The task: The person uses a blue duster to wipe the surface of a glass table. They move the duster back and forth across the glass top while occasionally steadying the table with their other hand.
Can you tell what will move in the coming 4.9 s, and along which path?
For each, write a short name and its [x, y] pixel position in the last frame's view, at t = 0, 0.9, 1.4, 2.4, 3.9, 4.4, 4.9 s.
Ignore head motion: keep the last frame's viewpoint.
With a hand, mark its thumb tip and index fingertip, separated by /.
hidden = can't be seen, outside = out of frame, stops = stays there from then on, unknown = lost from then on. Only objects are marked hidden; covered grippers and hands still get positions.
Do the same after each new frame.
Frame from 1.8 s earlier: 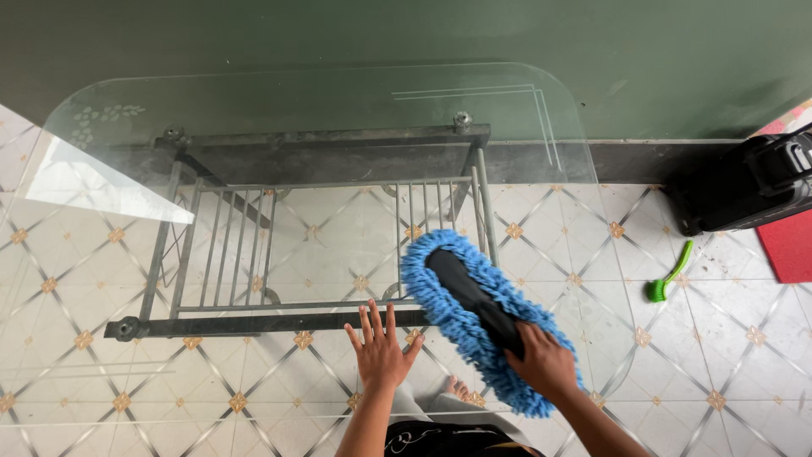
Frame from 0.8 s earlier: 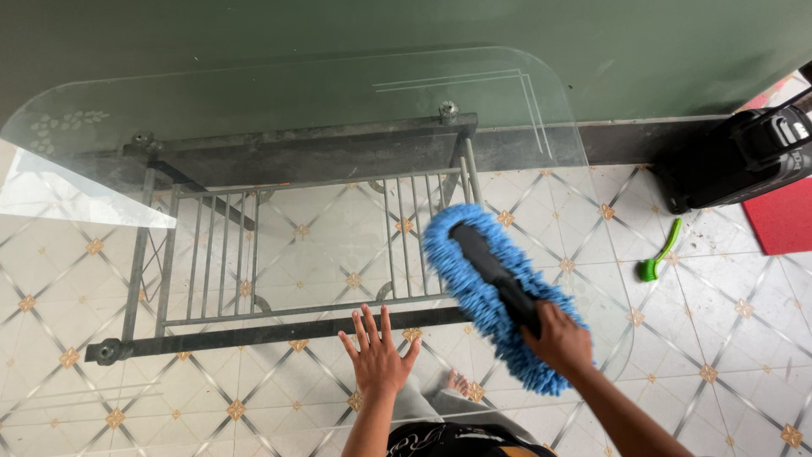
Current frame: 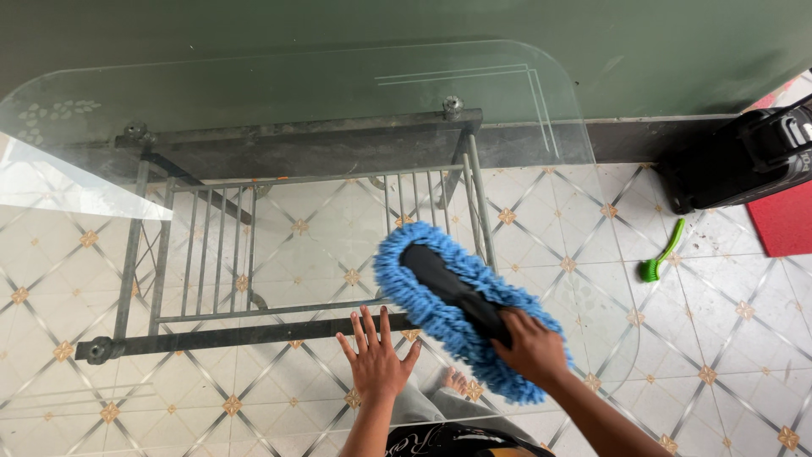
blue fluffy duster with black handle: [469, 310] [472, 277] [545, 193] [531, 148] [530, 285] [491, 263] [556, 258]
left hand: [418, 344]/[381, 310] [419, 339]/[382, 307] [407, 308]/[377, 280] [409, 302]/[375, 273] [413, 306]/[390, 277] [413, 322]/[387, 284] [432, 340]/[389, 284]
right hand: [494, 341]/[504, 311] [492, 305]/[503, 277] [535, 219]/[560, 211] [522, 173]/[546, 167] [544, 318]/[561, 297] [497, 297]/[517, 280] [550, 285]/[573, 279]

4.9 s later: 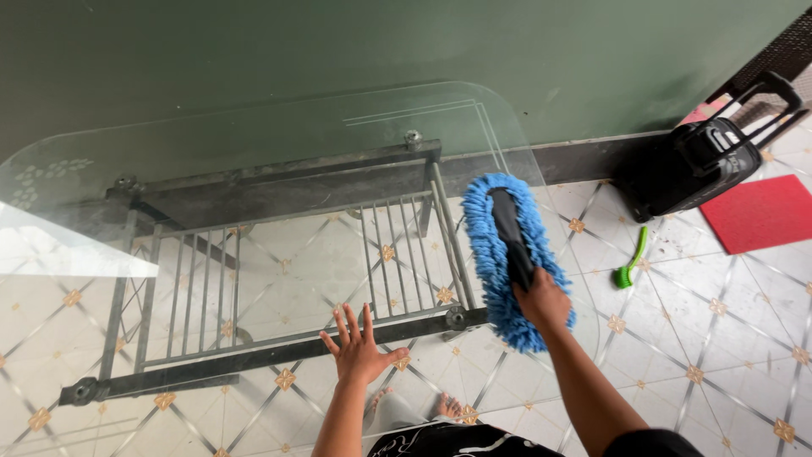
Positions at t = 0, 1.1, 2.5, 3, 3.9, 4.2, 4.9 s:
blue fluffy duster with black handle: [515, 259] [451, 286] [494, 185] [382, 236] [360, 189] [419, 259] [455, 303]
left hand: [409, 353]/[363, 305] [405, 345]/[360, 306] [404, 338]/[356, 302] [400, 333]/[352, 294] [399, 332]/[351, 291] [400, 338]/[361, 308] [398, 328]/[361, 297]
right hand: [513, 285]/[533, 276] [469, 318]/[481, 291] [495, 215]/[518, 199] [411, 251]/[410, 223] [381, 212]/[387, 192] [441, 282]/[449, 259] [480, 328]/[487, 302]

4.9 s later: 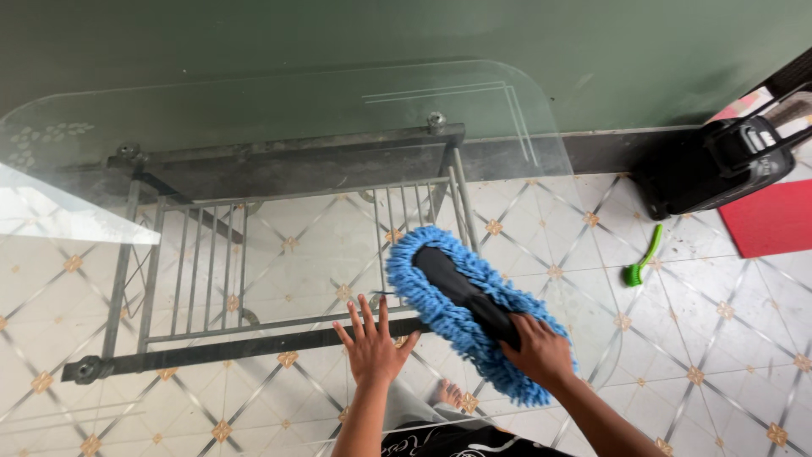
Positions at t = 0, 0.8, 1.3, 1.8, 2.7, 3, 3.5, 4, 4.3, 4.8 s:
blue fluffy duster with black handle: [478, 312] [488, 320] [498, 264] [534, 278] [445, 297] [316, 316] [409, 285] [285, 312] [376, 267] [275, 247]
left hand: [418, 335]/[381, 297] [415, 335]/[377, 296] [412, 348]/[384, 303] [343, 350]/[322, 318] [238, 369]/[211, 336] [230, 369]/[204, 335] [226, 369]/[201, 335] [216, 373]/[193, 340] [219, 377]/[194, 344] [195, 378]/[159, 340]
right hand: [503, 342]/[513, 316] [509, 356]/[522, 329] [497, 298]/[517, 285] [527, 310]/[555, 299] [433, 334]/[464, 321] [320, 357]/[341, 334] [396, 320]/[428, 308] [298, 350]/[314, 318] [376, 309]/[403, 292] [283, 287]/[304, 259]

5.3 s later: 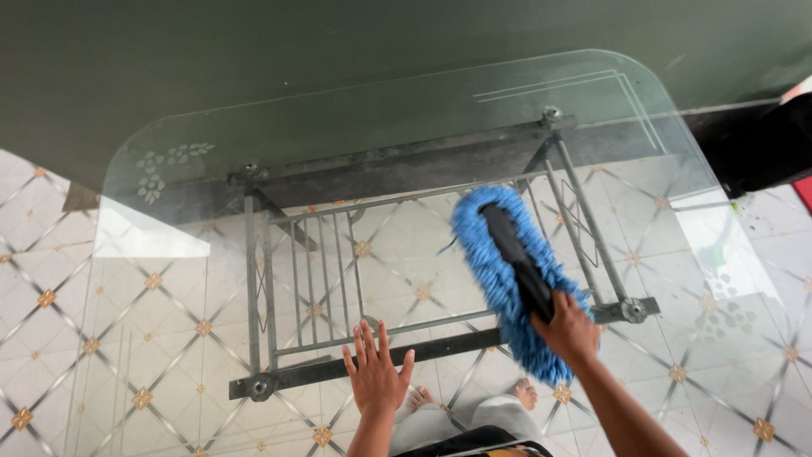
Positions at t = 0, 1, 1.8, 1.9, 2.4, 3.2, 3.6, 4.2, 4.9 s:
blue fluffy duster with black handle: [523, 279] [651, 254] [646, 269] [674, 240] [600, 207] [686, 168] [656, 136] [602, 241] [606, 252]
left hand: [410, 354]/[379, 324] [432, 338]/[392, 313] [532, 294]/[493, 272] [532, 294]/[495, 273] [533, 288]/[496, 267] [541, 282]/[507, 260] [544, 283]/[511, 259] [549, 282]/[516, 258] [545, 289]/[507, 268]
right hand: [534, 318]/[554, 292] [643, 286]/[670, 273] [665, 303]/[680, 279] [678, 273]/[699, 257] [612, 236]/[626, 215] [680, 194]/[708, 184] [649, 159]/[675, 148] [625, 266]/[632, 242] [629, 284]/[638, 258]

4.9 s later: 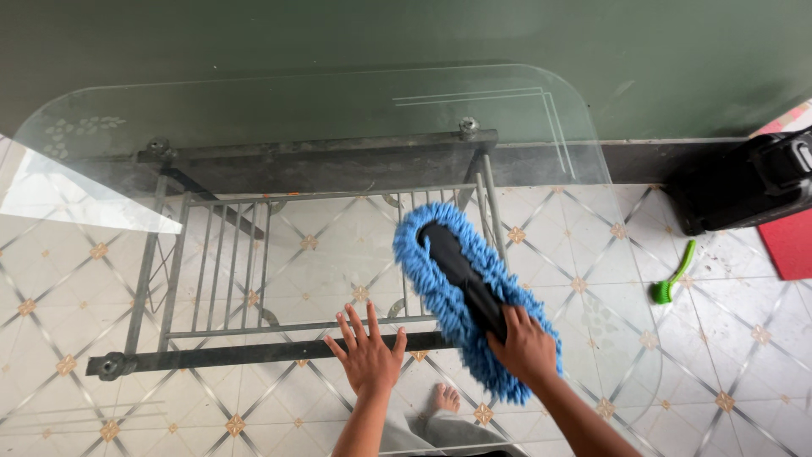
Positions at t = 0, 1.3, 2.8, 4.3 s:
blue fluffy duster with black handle: [476, 298] [539, 310] [468, 288] [490, 270]
left hand: [400, 331]/[367, 304] [410, 350]/[376, 311] [416, 352]/[383, 311] [408, 368]/[370, 317]
right hand: [490, 335]/[506, 309] [544, 347]/[568, 322] [470, 317]/[488, 297] [496, 308]/[516, 286]

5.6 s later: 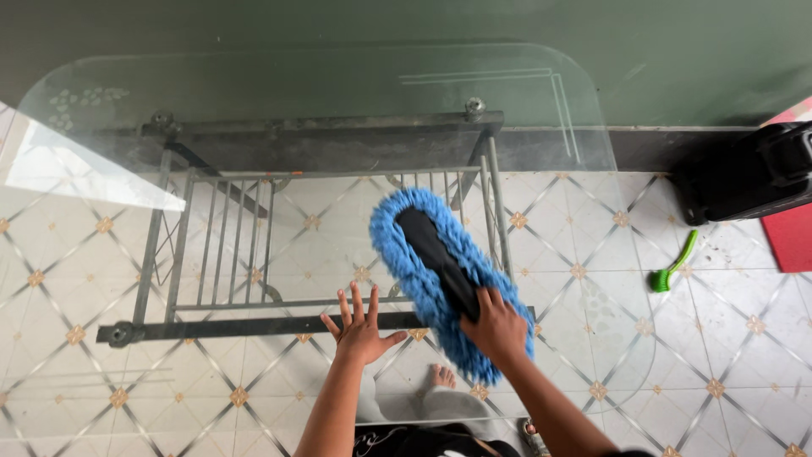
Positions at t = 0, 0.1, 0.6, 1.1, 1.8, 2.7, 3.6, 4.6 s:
blue fluffy duster with black handle: [450, 282] [473, 300] [505, 241] [522, 303] [500, 316] [584, 268] [585, 258] [582, 274]
left hand: [409, 336]/[375, 287] [410, 340]/[375, 286] [410, 342]/[373, 285] [405, 338]/[370, 281] [415, 340]/[377, 283] [502, 301]/[473, 275] [502, 298]/[473, 273] [441, 301]/[415, 267]
right hand: [464, 318]/[480, 292] [488, 340]/[504, 315] [502, 278]/[526, 262] [528, 343]/[551, 321] [520, 356]/[533, 324] [611, 306]/[621, 280] [604, 298]/[618, 271] [580, 312]/[608, 294]

